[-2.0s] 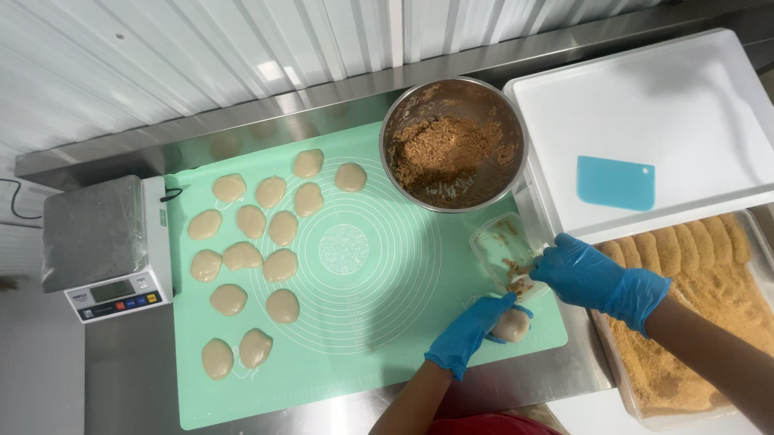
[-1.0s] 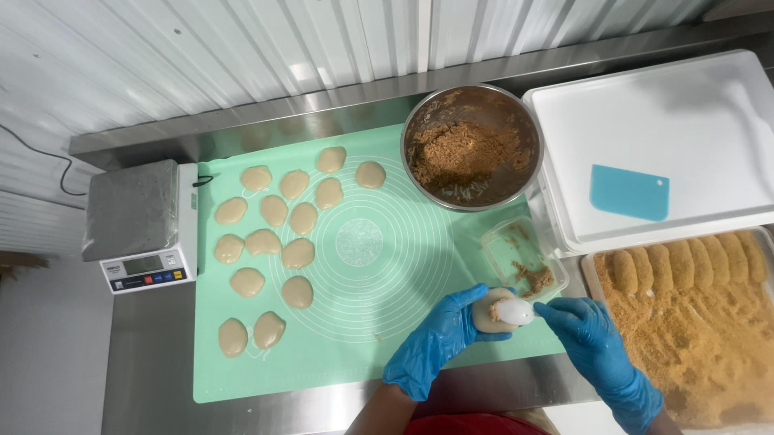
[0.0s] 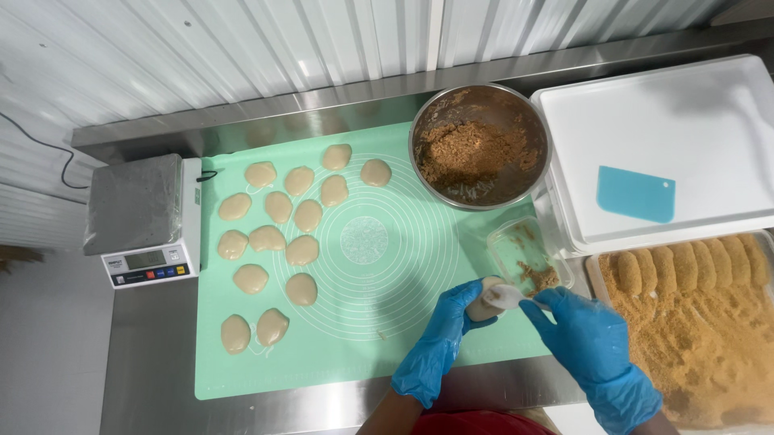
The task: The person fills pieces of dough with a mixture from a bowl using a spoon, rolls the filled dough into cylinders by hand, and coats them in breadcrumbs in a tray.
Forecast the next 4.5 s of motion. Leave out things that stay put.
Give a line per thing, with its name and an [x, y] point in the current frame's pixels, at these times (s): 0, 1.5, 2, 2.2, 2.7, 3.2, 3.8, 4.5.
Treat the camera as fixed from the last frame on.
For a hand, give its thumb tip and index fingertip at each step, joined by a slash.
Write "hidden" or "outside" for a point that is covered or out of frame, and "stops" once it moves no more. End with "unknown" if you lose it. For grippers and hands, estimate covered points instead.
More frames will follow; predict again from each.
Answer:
white plastic spoon: [525, 302] [562, 284] stops
piece of dough: [485, 301] [465, 287] [468, 287] [465, 280] [467, 279] [461, 284] [453, 284] [415, 318]
left hand: [474, 283]/[490, 286] [456, 276]/[469, 265] [451, 270]/[466, 261] [437, 269]/[464, 256] [458, 289]/[463, 264] [468, 287]/[466, 273] [449, 290]/[444, 271] [401, 321]/[401, 308]
right hand: [526, 306]/[538, 303] [478, 299]/[473, 278] [484, 307]/[478, 289] [481, 311]/[481, 289] [470, 294]/[475, 272] [473, 281]/[472, 269] [470, 287]/[470, 269] [434, 317]/[430, 305]

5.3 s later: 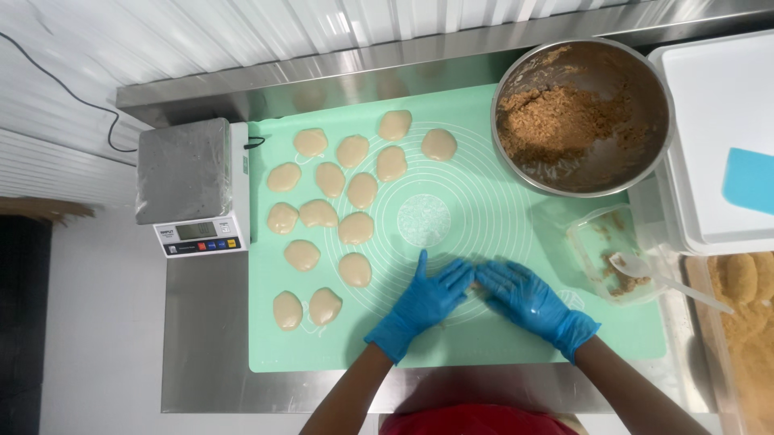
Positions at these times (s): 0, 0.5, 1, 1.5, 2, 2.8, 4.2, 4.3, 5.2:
piece of dough: [474, 285] [482, 251] [485, 240] [488, 229] [495, 252] [486, 253] [483, 273] [479, 272] [463, 263]
left hand: [459, 288]/[464, 265] [461, 264]/[470, 248] [476, 261]/[482, 226] [480, 237]/[481, 219] [493, 255]/[496, 242] [476, 247]/[488, 226] [474, 289]/[469, 260] [470, 287]/[463, 255] [454, 273]/[458, 249]
right hand: [495, 293]/[483, 267] [504, 270]/[492, 244] [500, 263]/[494, 231] [504, 236]/[501, 213] [518, 245]/[508, 242] [502, 276]/[518, 237] [503, 278]/[496, 250] [500, 276]/[494, 248] [487, 276]/[473, 252]

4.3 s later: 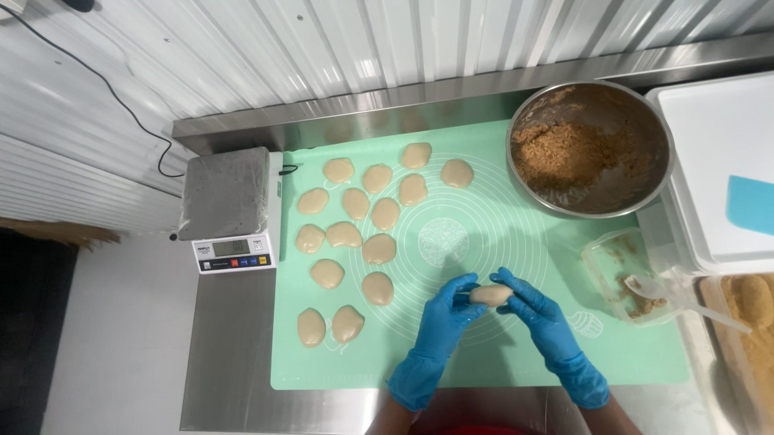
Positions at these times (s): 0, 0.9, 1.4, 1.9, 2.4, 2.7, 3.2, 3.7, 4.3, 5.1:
piece of dough: [491, 295] [474, 286] [478, 263] [486, 254] [755, 399] outside outside outside outside outside
left hand: [483, 309]/[476, 279] [466, 298]/[469, 274] [468, 280]/[471, 254] [480, 264]/[481, 243] [704, 391]/[715, 373] outside outside outside outside outside
right hand: [512, 299]/[505, 273] [498, 300]/[485, 277] [495, 283]/[487, 254] [505, 263]/[497, 245] [764, 422]/[732, 386] outside outside outside outside outside

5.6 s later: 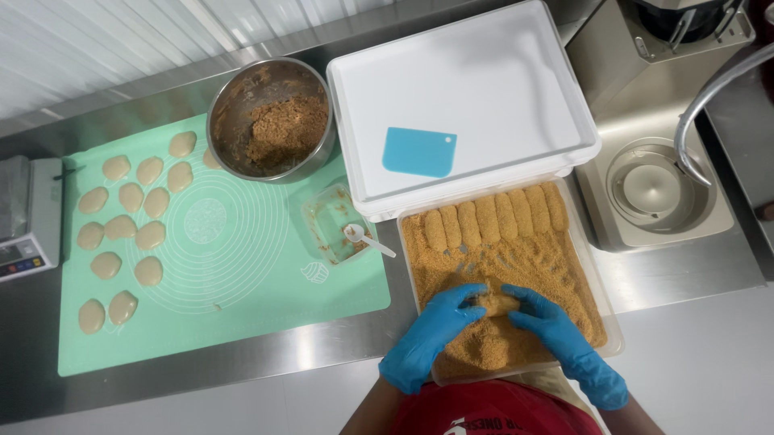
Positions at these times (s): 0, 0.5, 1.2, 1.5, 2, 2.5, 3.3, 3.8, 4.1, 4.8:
white plastic spoon: [368, 239] [368, 239] [368, 239] [368, 239] [368, 239] [368, 239] [368, 239] [368, 239] [368, 239] [364, 194]
piece of dough: [496, 303] [461, 283] [420, 238] [420, 237] [407, 207] stops
piece of dough: [149, 272] [149, 272] [149, 272] [149, 272] [149, 272] [149, 272] [180, 261] [169, 268] [158, 269] [317, 231]
left hand: [486, 312]/[485, 291] [456, 280]/[450, 260] [415, 239]/[408, 221] [414, 229]/[414, 229] [522, 295]/[509, 300] [464, 294]/[465, 258] [190, 316]/[192, 305] [163, 299]/[169, 290] [131, 278]/[147, 259] [306, 227]/[335, 226]
right hand: [513, 318]/[506, 293] [483, 290]/[470, 288] [433, 262]/[420, 260] [441, 264]/[427, 261] [561, 289]/[561, 302] [489, 285]/[489, 240] [185, 252]/[171, 250] [178, 264]/[172, 262] [164, 268]/[166, 265] [392, 208]/[383, 202]

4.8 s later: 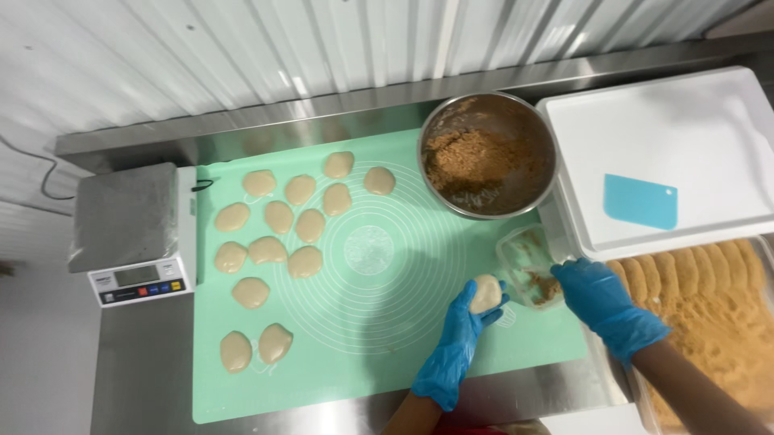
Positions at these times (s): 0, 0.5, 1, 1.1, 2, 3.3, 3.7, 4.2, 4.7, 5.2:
white plastic spoon: [564, 266] [571, 284] [558, 282] [555, 288] [540, 325] [560, 281] [562, 288] stops
piece of dough: [486, 294] [540, 345] [542, 337] [544, 338] [502, 315] [482, 297] [485, 299] [474, 295] [457, 286] [452, 284]
left hand: [471, 288]/[492, 288] [540, 316]/[537, 342] [542, 311]/[544, 335] [543, 310]/[544, 332] [486, 294]/[517, 305] [461, 287]/[487, 277] [486, 302]/[496, 289] [456, 288]/[474, 286] [446, 280]/[462, 270] [436, 278]/[454, 265]
right hand: [571, 280]/[556, 272] [592, 290]/[583, 287] [577, 294]/[560, 293] [571, 296]/[554, 294] [554, 339]/[548, 324] [564, 297]/[564, 287] [507, 300]/[500, 289] [487, 294]/[487, 282] [474, 318]/[465, 294] [470, 324]/[479, 295]

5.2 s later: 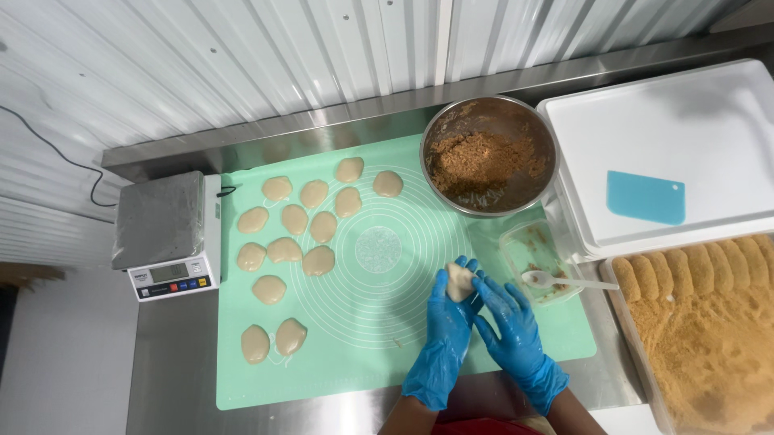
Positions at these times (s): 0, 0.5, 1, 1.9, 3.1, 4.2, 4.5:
piece of dough: [458, 282] [473, 283] [471, 285] [473, 289] [449, 307] [448, 318] [447, 313]
left hand: [443, 276]/[462, 264] [459, 287]/[468, 275] [465, 292]/[471, 272] [482, 301]/[475, 275] [450, 316]/[447, 298] [433, 328]/[435, 306] [435, 321]/[438, 299]
right hand: [478, 320]/[484, 291] [485, 293]/[484, 275] [475, 292]/[476, 283] [490, 295]/[491, 284] [459, 317]/[457, 295] [471, 323]/[456, 303] [471, 318]/[452, 300]

